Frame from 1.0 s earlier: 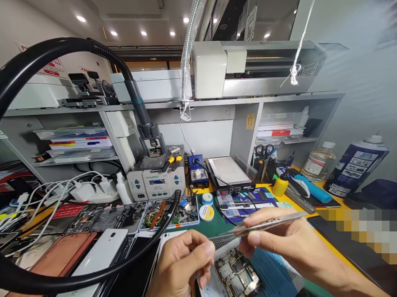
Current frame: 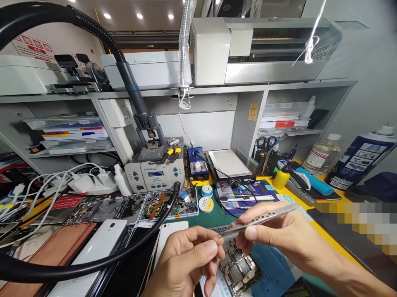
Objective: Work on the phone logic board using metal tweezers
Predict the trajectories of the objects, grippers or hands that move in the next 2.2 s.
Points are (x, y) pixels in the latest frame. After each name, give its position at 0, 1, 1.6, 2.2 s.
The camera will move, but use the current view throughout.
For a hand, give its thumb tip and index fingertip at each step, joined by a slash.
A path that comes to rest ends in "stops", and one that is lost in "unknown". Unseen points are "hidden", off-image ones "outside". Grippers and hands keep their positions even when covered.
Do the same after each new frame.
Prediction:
metal tweezers: (258, 221) (258, 222) (253, 224) (251, 227)
left hand: (223, 240)/(223, 246) (222, 240)/(223, 246) (221, 244)/(222, 257) (222, 245)/(223, 259)
right hand: (246, 231)/(240, 223) (245, 231)/(243, 229) (246, 233)/(245, 229) (246, 235)/(247, 232)

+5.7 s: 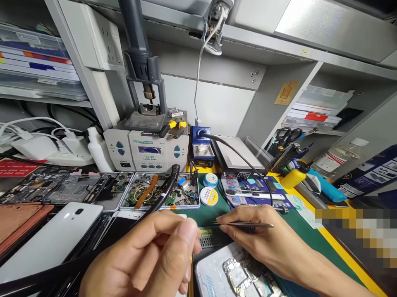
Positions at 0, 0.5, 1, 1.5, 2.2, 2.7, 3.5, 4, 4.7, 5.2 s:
metal tweezers: (239, 225) (240, 229) (239, 226) (238, 223) (239, 223) (239, 224) (240, 223) (240, 221) (238, 214) (240, 214)
left hand: (199, 217)/(190, 242) (199, 218)/(189, 238) (200, 216)/(192, 239) (197, 219)/(193, 242) (203, 216)/(197, 242) (200, 218)/(195, 239) (195, 220)/(197, 243) (199, 219)/(200, 247) stops

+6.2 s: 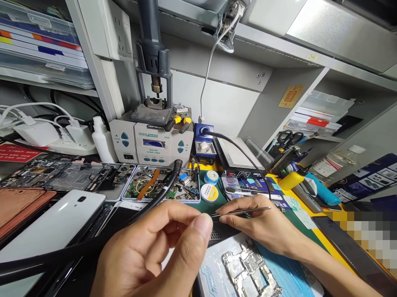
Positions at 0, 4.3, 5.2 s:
metal tweezers: (241, 211) (244, 226) (263, 204)
left hand: (209, 208)/(207, 235) (206, 206)/(199, 223) (220, 211)/(209, 218)
right hand: (220, 217)/(217, 220) (228, 226)/(216, 230) (247, 209)/(242, 208)

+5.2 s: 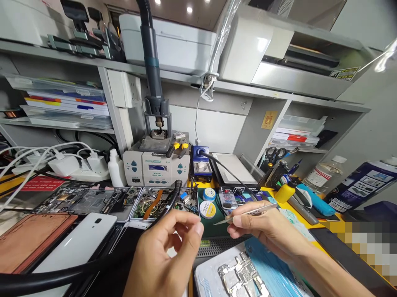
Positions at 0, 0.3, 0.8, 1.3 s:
metal tweezers: (247, 214) (250, 218) (245, 225) (246, 226)
left hand: (206, 219)/(201, 228) (211, 237)/(216, 230) (210, 243)/(221, 239) (210, 243)/(220, 241)
right hand: (233, 220)/(232, 220) (240, 222)/(237, 220) (238, 227)/(236, 225) (238, 228)/(236, 228)

